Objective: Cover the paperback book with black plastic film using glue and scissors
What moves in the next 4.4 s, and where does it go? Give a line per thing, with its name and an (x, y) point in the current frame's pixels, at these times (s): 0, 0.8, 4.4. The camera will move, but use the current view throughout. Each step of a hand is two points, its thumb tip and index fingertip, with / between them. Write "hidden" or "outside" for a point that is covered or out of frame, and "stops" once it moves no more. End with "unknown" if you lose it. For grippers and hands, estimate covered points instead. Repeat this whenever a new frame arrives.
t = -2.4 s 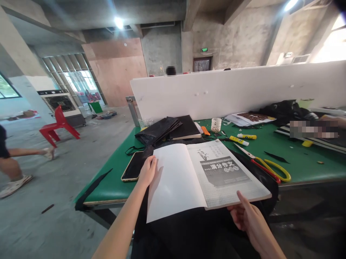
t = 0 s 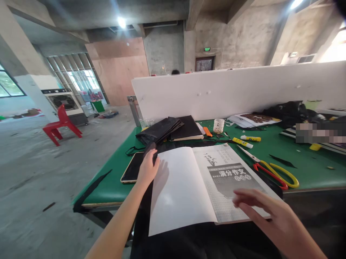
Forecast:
black plastic film sheet: (200, 239) (193, 241) hidden
left hand: (158, 158)/(157, 151) (143, 215)/(145, 212) unknown
right hand: (240, 208)/(234, 194) (182, 171)/(183, 158) (182, 168)/(183, 157)

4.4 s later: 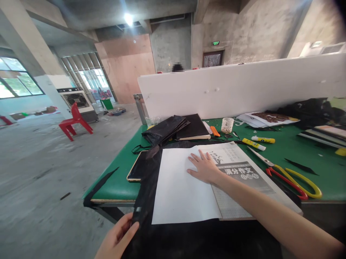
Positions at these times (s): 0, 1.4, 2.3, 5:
black plastic film sheet: hidden (188, 226) (190, 228) (194, 244)
right hand: (188, 170)/(189, 158) (168, 171)/(169, 157) (171, 165)/(170, 156) (169, 169)/(172, 156)

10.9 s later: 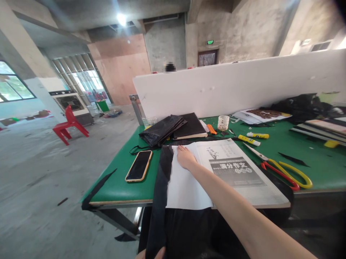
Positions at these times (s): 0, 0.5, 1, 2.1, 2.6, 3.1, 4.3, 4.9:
black plastic film sheet: hidden hidden (187, 232) (187, 233) (187, 230) (187, 232) (190, 239) (190, 240)

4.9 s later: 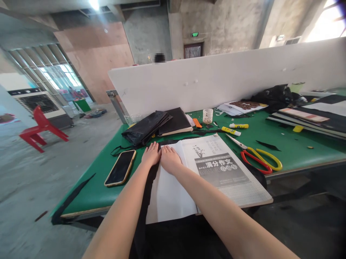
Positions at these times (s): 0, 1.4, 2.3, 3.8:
black plastic film sheet: (177, 235) (182, 231) stops
right hand: (164, 155)/(163, 148) (165, 150)/(159, 143) (264, 183)/(268, 200) unknown

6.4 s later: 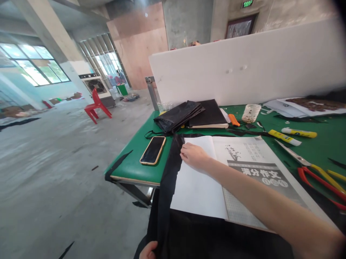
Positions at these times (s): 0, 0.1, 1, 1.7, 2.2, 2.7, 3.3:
black plastic film sheet: (197, 232) (198, 232) (206, 228) (173, 178) stops
yellow and white glue stick: (284, 137) (284, 137) (284, 137) (284, 137) (284, 137) (239, 127) (189, 116)
right hand: (182, 154)/(185, 157) (182, 154)/(185, 157) (182, 157)/(185, 154) (189, 151)/(188, 150) (258, 117)/(262, 117) (275, 118)/(279, 117) (189, 112)/(191, 107)

